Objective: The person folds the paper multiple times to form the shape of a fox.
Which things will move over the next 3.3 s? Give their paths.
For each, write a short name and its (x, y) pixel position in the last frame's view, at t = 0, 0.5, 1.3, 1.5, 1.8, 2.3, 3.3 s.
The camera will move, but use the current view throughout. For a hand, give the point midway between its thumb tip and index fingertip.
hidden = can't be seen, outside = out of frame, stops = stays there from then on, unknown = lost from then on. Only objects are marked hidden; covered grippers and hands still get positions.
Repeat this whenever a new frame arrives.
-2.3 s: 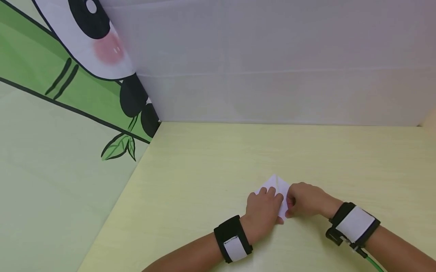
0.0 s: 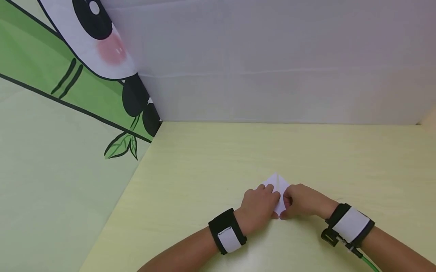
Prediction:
left hand: (268, 209) (265, 202) (266, 215) (265, 214) (262, 210) (253, 203) unknown

